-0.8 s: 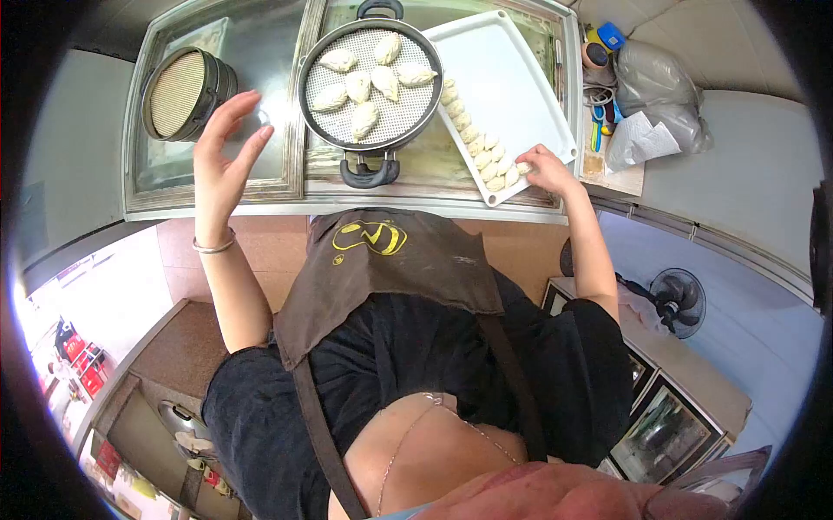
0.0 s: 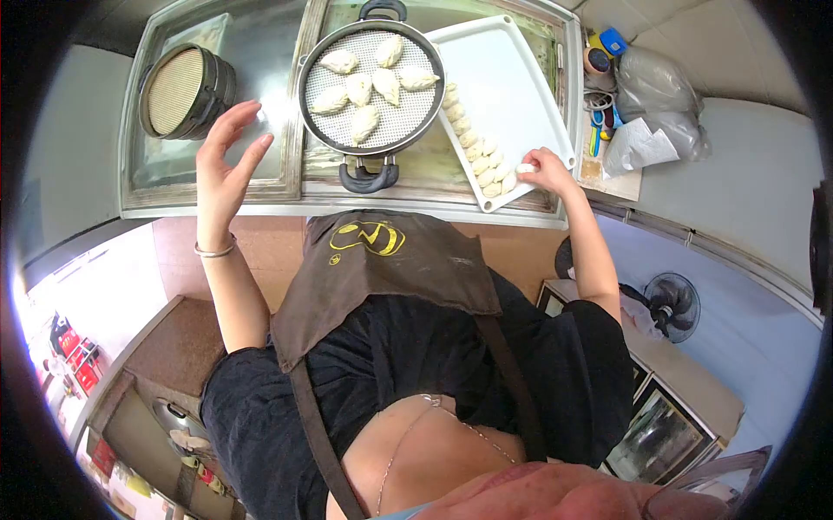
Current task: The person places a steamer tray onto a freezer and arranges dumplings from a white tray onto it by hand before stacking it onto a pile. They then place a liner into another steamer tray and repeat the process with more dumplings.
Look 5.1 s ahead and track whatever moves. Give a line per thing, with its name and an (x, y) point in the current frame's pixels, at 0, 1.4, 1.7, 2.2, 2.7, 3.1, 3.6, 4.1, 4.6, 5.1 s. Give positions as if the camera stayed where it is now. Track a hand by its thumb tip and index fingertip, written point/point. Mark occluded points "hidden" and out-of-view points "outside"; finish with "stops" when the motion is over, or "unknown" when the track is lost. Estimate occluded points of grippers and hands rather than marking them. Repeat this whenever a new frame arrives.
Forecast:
steamer tray with yellow mesh liner: (177, 90) (147, 93) (212, 47) (370, 77) stops
white dumpling: (525, 169) (397, 118) (397, 118) hidden hidden hidden hidden hidden hidden hidden
white dumpling: hidden hidden hidden hidden hidden hidden hidden hidden (487, 153) (509, 69)
white dumpling: hidden hidden hidden hidden hidden hidden hidden hidden (493, 145) (513, 44)
left hand: (266, 138)/(257, 107) (166, 105)/(171, 100) (226, 146)/(234, 140) (285, 128)/(294, 123) (290, 78)/(289, 69) (330, 110)/(327, 107) (334, 112)/(330, 101) (331, 109)/(331, 98) (330, 111)/(329, 98) (321, 103)/(319, 78)
right hand: (523, 180)/(528, 164) (447, 92)/(453, 74) (436, 55)/(436, 34) (438, 38)/(432, 19) (435, 23)/(420, 10) (496, 131)/(491, 124) (485, 137)/(494, 135) (486, 135)/(495, 139) (487, 147)/(492, 147) (526, 29)/(497, 29)

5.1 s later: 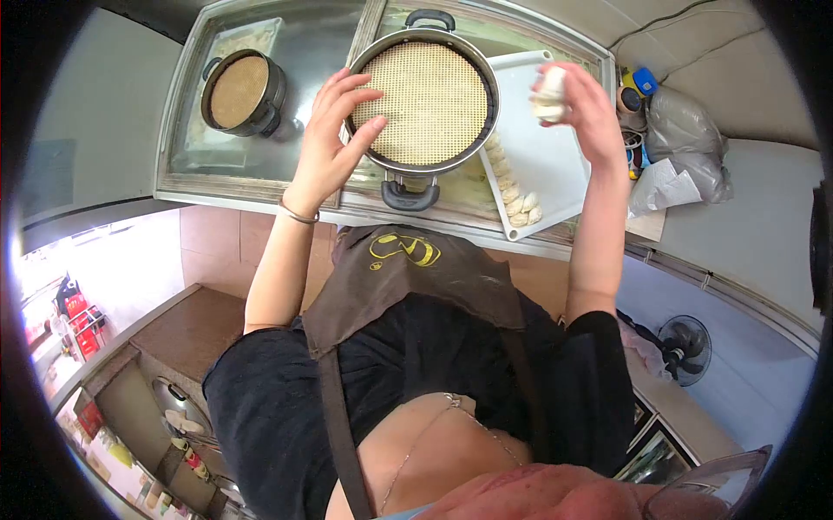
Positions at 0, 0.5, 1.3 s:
white dumpling: (548, 108) (404, 102) (405, 98)
white dumpling: (553, 84) (432, 101) (436, 80)
left hand: (378, 120)/(378, 97) (397, 123)/(387, 87) (416, 119)/(402, 83)
right hand: (565, 72)/(539, 69) (400, 81)/(416, 81) (440, 98)/(429, 61)

